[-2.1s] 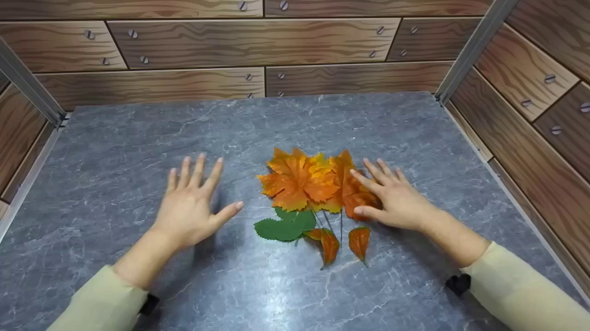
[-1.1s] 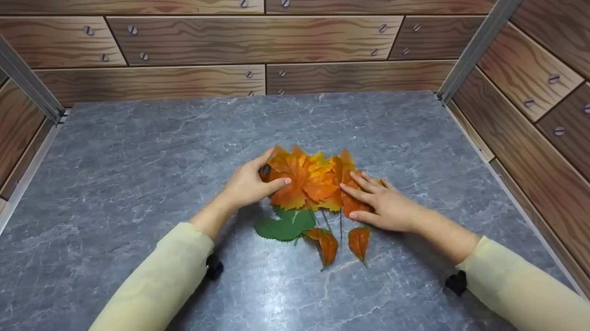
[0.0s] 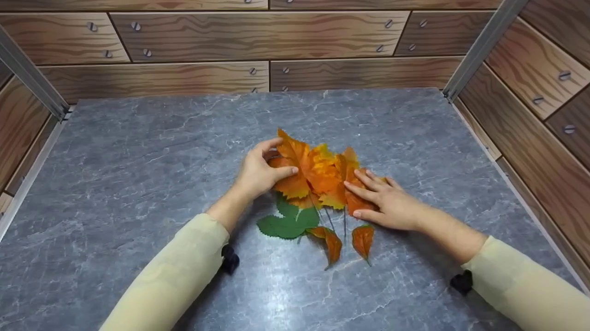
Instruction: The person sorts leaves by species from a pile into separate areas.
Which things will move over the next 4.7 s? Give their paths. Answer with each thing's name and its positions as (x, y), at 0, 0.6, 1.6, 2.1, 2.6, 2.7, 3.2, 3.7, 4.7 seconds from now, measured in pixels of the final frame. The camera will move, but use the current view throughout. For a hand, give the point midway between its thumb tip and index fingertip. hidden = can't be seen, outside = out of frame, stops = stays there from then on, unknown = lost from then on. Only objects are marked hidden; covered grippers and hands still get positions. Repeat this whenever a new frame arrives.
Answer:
orange maple leaf: (302, 167) (297, 158) (242, 116) (189, 110) (161, 132) (159, 137) (153, 148) stops
left hand: (299, 159) (295, 155) (243, 127) (189, 120) (162, 131) (160, 134) (154, 145) stops

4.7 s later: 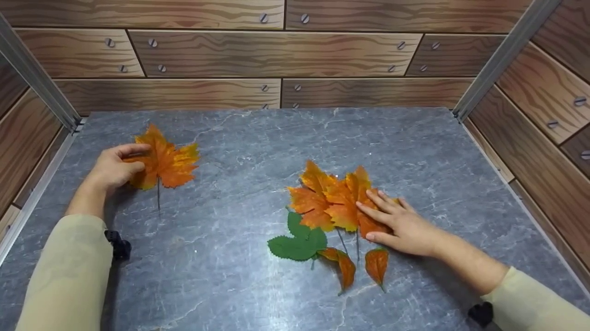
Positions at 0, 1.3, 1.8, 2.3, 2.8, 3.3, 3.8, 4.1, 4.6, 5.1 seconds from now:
orange maple leaf: (315, 196) (315, 196) (315, 196) (315, 196) (315, 196) (318, 195) (320, 194) (321, 194) (328, 190) (328, 186)
left hand: (162, 161) (156, 159) (170, 145) (260, 163) (310, 189) (320, 197) (324, 198) (325, 197) (333, 192) (333, 189)

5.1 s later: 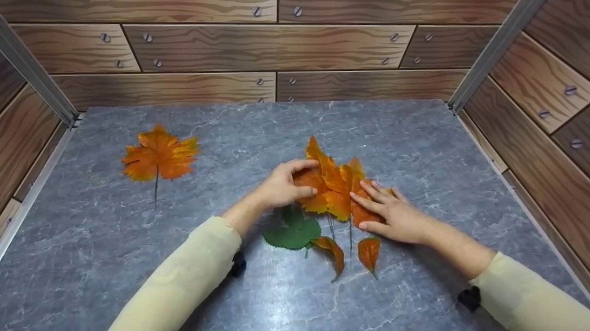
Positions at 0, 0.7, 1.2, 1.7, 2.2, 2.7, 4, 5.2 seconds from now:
orange maple leaf: (323, 177) (320, 170) (317, 173) (309, 150) (262, 113) (228, 122) (216, 149) (220, 151)
left hand: (326, 180) (326, 175) (326, 177) (312, 157) (263, 120) (230, 125) (217, 150) (221, 149)

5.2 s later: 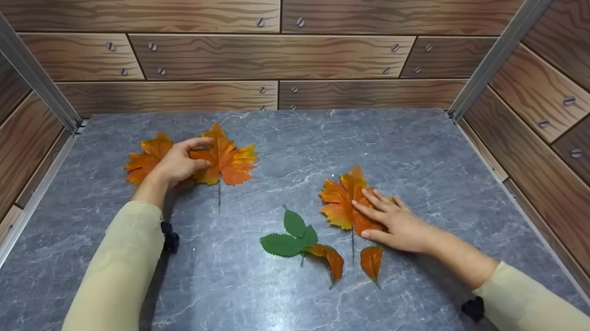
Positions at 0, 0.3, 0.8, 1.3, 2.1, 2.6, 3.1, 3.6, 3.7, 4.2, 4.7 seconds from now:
left hand: (223, 156) (223, 156) (223, 159) (223, 158) (223, 158) (233, 182) (238, 195) unknown

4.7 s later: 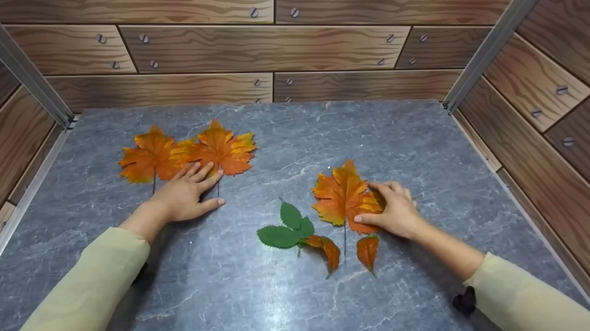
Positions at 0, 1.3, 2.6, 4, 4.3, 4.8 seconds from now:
orange maple leaf: (347, 197) (364, 130) (284, 141) (288, 146) stops
right hand: (368, 203) (381, 144) (306, 142) (330, 140) (323, 163) (303, 196)

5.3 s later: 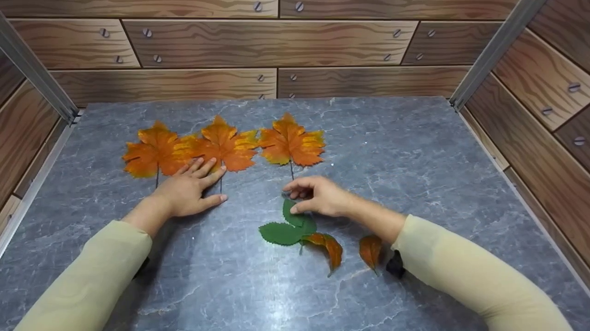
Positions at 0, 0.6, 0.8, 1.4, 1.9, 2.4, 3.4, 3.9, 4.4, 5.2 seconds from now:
small green leaf: (292, 211) (292, 213) (292, 213) (310, 187) (332, 193) stops
right hand: (296, 205) (296, 213) (298, 216) (318, 187) (342, 191) (341, 196) (343, 194) (350, 206) (350, 209) unknown

